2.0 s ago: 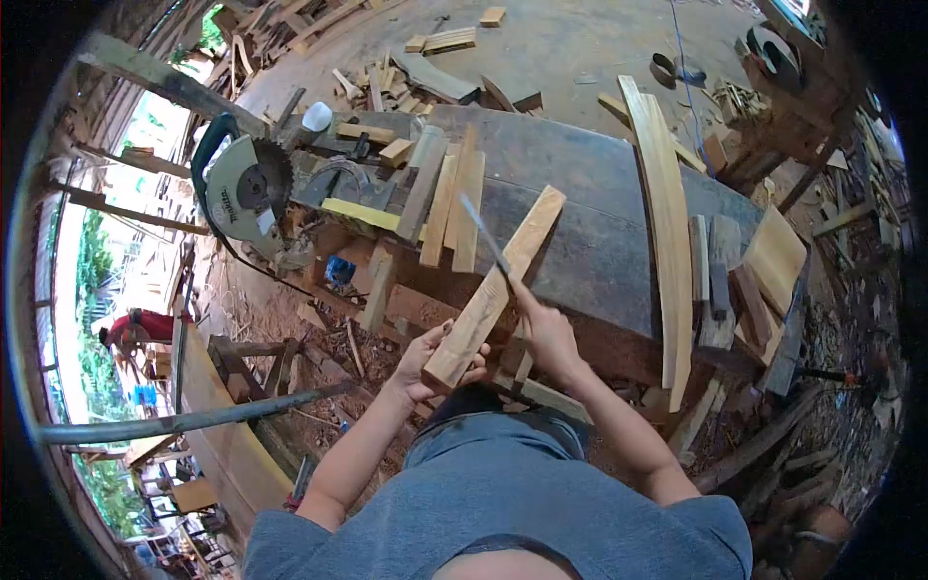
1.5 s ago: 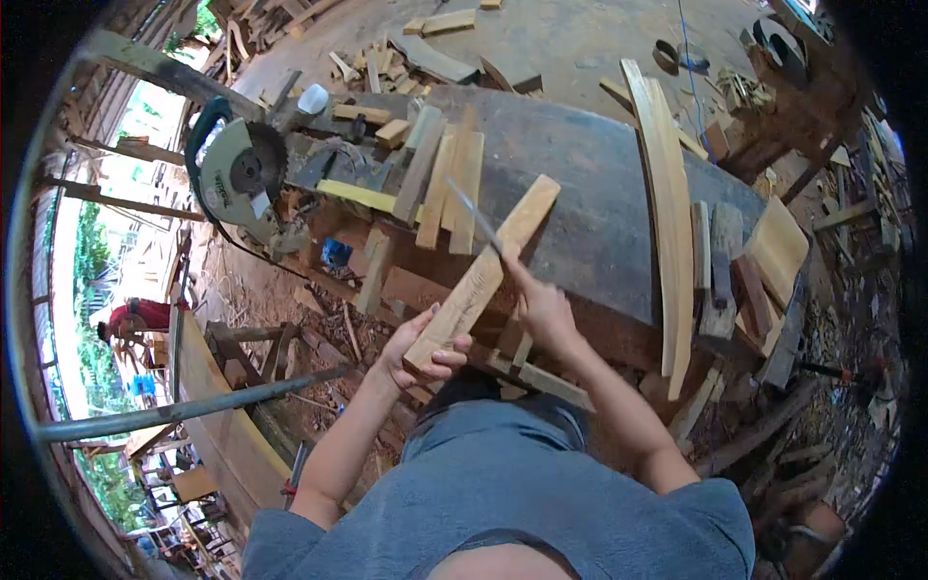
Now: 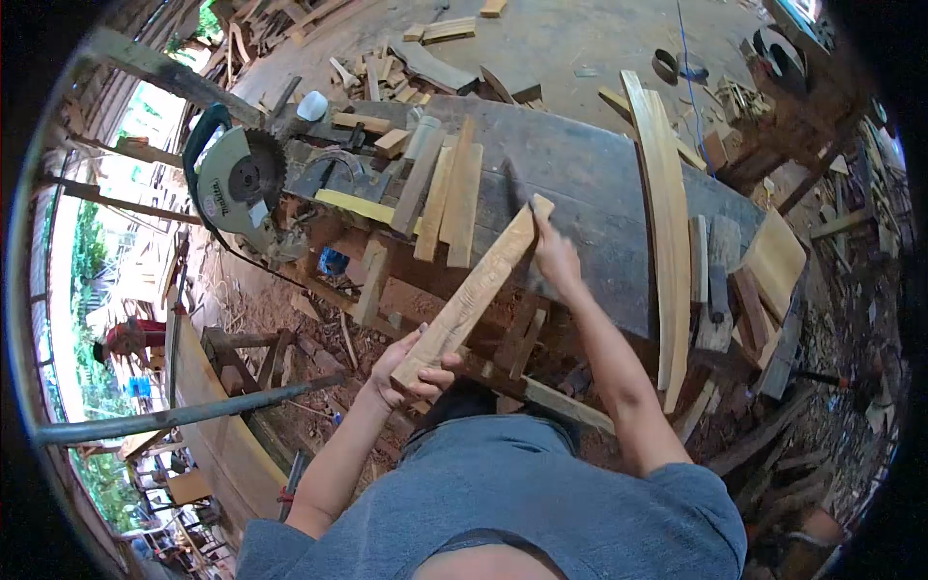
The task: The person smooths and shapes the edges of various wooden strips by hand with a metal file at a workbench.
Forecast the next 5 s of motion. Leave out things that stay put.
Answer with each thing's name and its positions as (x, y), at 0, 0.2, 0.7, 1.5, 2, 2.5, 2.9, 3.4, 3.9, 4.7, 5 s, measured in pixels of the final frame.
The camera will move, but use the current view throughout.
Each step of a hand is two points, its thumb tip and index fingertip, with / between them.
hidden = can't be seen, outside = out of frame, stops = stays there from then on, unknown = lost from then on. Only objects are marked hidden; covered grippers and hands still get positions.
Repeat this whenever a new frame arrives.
short light wooden strip: (480, 287) (480, 288) (481, 290) (503, 299) (487, 301) (490, 302) (490, 305) (484, 302) (480, 296) (480, 287) (480, 287)
flat metal file: (522, 193) (518, 207) (547, 183) (534, 206) (529, 209) (502, 222) (503, 223) (514, 200) (505, 207) (522, 198) (534, 178)
left hand: (424, 324)/(460, 328) (425, 327)/(460, 332) (429, 328)/(464, 337) (459, 337)/(481, 348) (443, 331)/(488, 335) (441, 333)/(478, 343) (440, 340)/(472, 343) (448, 344)/(461, 328) (441, 336)/(452, 315) stops
right hand: (542, 236)/(533, 213) (540, 256)/(529, 230) (562, 232)/(559, 207) (556, 282)/(545, 247) (550, 251)/(544, 225) (525, 294)/(516, 264) (527, 290)/(517, 259) (529, 250)/(523, 229) (530, 265)/(520, 235) (539, 243)/(533, 214) (550, 236)/(547, 211)

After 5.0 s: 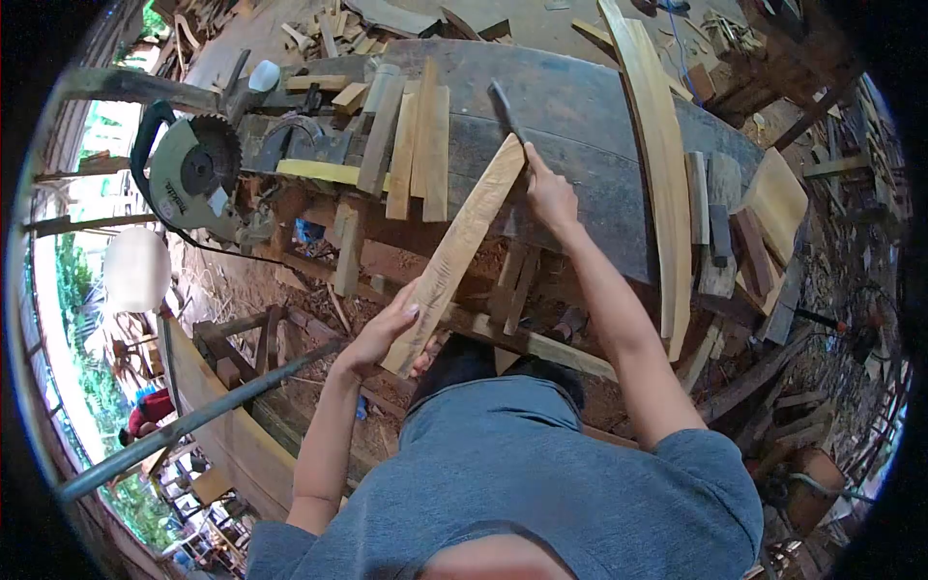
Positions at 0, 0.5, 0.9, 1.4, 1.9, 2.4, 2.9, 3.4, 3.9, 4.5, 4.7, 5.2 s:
short light wooden strip: (458, 248) (457, 247) (466, 254) (466, 258) (491, 232) (492, 231) (494, 240) (492, 244) (490, 248) (485, 254) (478, 266) (464, 280)
flat metal file: (509, 117) (519, 120) (506, 151) (435, 208) (440, 229) (451, 234) (472, 183) (479, 164) (466, 181) (451, 226) (489, 159) (473, 173)
left hand: (422, 305)/(432, 280) (416, 306)/(426, 282) (431, 309)/(437, 282) (424, 299)/(448, 292) (447, 273)/(480, 290) (449, 272)/(485, 293) (455, 281)/(490, 301) (453, 283)/(486, 291) (452, 285)/(473, 274) (445, 294)/(468, 282) (437, 306)/(459, 294) (429, 332)/(437, 305)
right hand: (533, 180)/(527, 152) (538, 191)/(528, 159) (521, 212)/(509, 179) (495, 281)/(476, 241) (502, 317)/(484, 272) (504, 303)/(490, 263) (512, 268)/(499, 225) (514, 247)/(503, 209) (510, 264)/(496, 226) (511, 295)/(491, 254) (513, 229)/(503, 199) (510, 236)/(497, 204)

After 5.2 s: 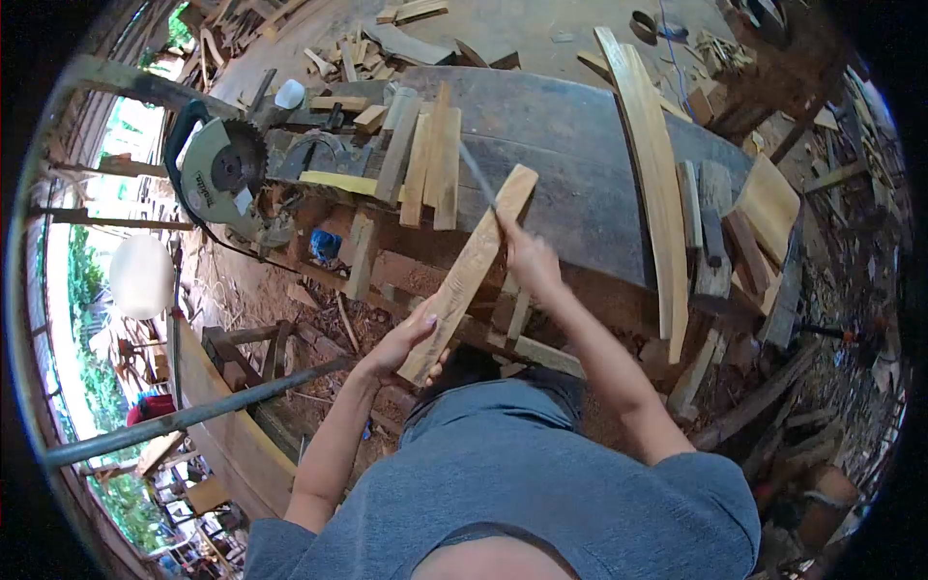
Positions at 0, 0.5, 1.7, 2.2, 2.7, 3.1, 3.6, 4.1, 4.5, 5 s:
short light wooden strip: (470, 271) (465, 270) (464, 261) (472, 278) (423, 168) (481, 225) (492, 293) (483, 288) (494, 282) (502, 276)
flat metal file: (480, 180) (468, 194) (474, 176) (574, 147) (566, 182) (596, 224) (521, 184) (531, 176) (538, 172) (561, 184)
left hand: (435, 316)/(443, 296) (426, 311)/(440, 297) (411, 304)/(437, 298) (417, 313)/(430, 292) (444, 211)/(468, 189) (469, 262)/(476, 233) (471, 321)/(476, 294) (467, 310)/(472, 279) (481, 302)/(482, 268) (483, 307)/(480, 269)
right hand: (513, 238)/(502, 208) (514, 244)/(497, 214) (517, 241)/(505, 205) (564, 182)/(571, 175) (551, 248)/(545, 236) (590, 262)/(594, 247) (550, 250)/(543, 216) (557, 237)/(550, 205) (559, 234)/(553, 204) (562, 231)/(560, 199)

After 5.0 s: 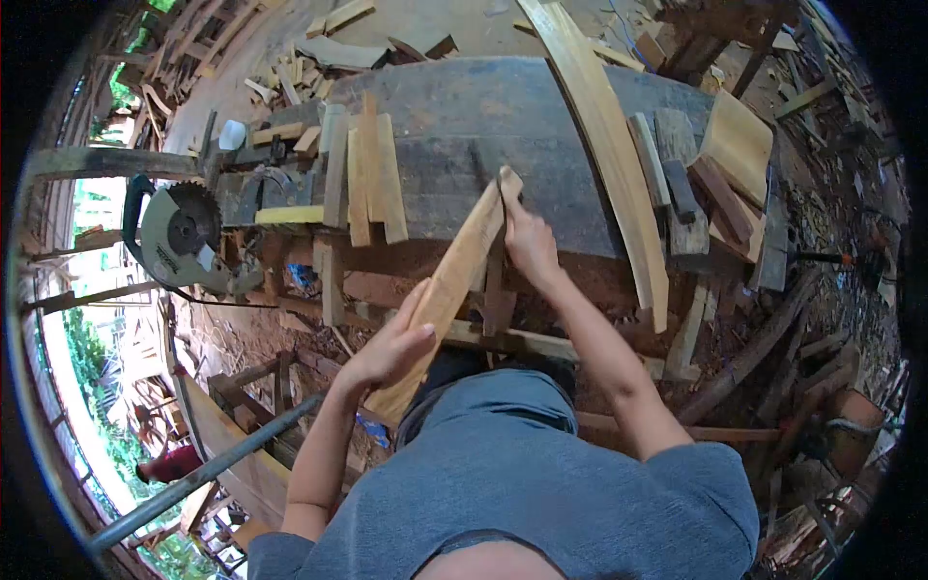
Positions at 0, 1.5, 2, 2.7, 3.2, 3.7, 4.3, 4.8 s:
flat metal file: (499, 171) (507, 173) (443, 182) (418, 210) (435, 187) (476, 140) (496, 142) (429, 192)
left hand: (432, 326)/(428, 283) (416, 316)/(452, 309) (407, 304)/(423, 289) (413, 305)/(430, 288) (415, 307)/(433, 288) (412, 309)/(435, 290) (383, 306)/(440, 312) (400, 308)/(439, 322)
right hand: (511, 221)/(501, 187) (520, 208)/(516, 176) (496, 251)/(471, 212) (485, 289)/(462, 246) (499, 262)/(475, 224) (508, 208)/(491, 176) (515, 188)/(509, 158) (486, 254)/(468, 220)

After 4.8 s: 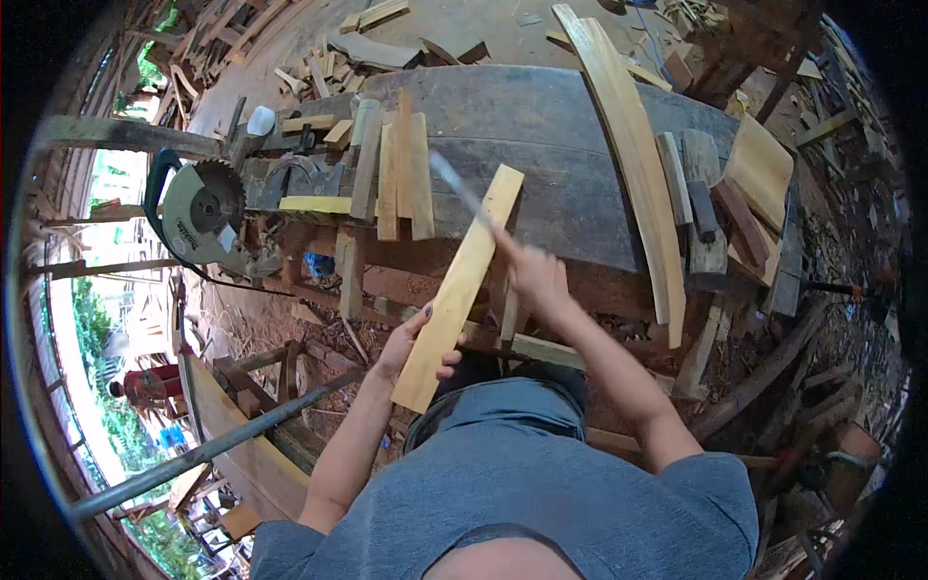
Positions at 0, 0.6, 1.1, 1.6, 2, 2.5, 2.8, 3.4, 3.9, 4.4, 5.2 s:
short light wooden strip: (461, 284) (460, 275) (460, 154) (466, 166) (462, 185) stops
flat metal file: (463, 191) (520, 160) (552, 152) (555, 146) (555, 146) (551, 150) (601, 164) (645, 184) (586, 225) (563, 207) (536, 148)
long wooden strip: (628, 157) (628, 157) (628, 157) (628, 157) (628, 157) (628, 157) (628, 157) (622, 155) (575, 190) (533, 220) (541, 228)
left hand: (426, 303)/(463, 320) (433, 308)/(458, 296) (463, 222)/(434, 180) (469, 233)/(436, 198) (456, 216)/(469, 193) (316, 576)/outside outside/(489, 573) unknown
right hand: (513, 257)/(498, 223) (552, 211)/(544, 183) (574, 211)/(575, 183) (574, 209)/(575, 180) (574, 212)/(575, 183) (572, 213)/(574, 186) (598, 210)/(620, 187) (636, 252)/(660, 232) (564, 283)/(560, 278) (569, 272)/(571, 240) (581, 220)/(565, 187)

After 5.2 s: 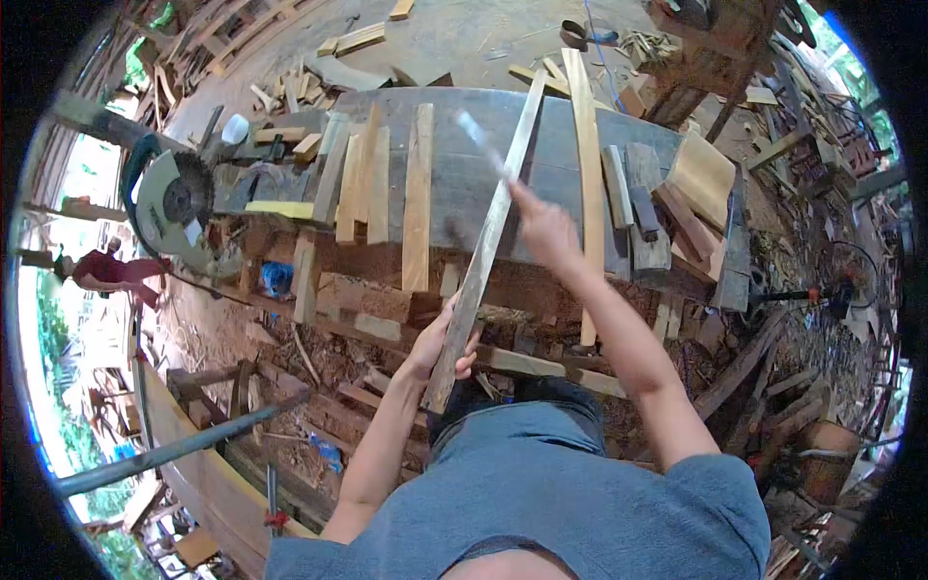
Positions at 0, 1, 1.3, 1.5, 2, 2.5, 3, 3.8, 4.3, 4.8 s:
flat metal file: (486, 149) (481, 172) (480, 179) (484, 177) (469, 173) (490, 156) (493, 144) (497, 147) (488, 178) (501, 144)
left hand: (452, 304)/(470, 292) (449, 359)/(446, 361) (485, 320)/(456, 280) (483, 314)/(460, 272) (483, 300)/(482, 300) (495, 298)/(472, 269) stops
right hand: (526, 214)/(511, 185) (515, 241)/(503, 208) (512, 246)/(505, 213) (516, 245)/(510, 213) (512, 235)/(498, 205) (525, 221)/(510, 191) (520, 208)/(510, 178) (525, 213)/(516, 182) (524, 234)/(513, 202) (535, 204)/(523, 174)

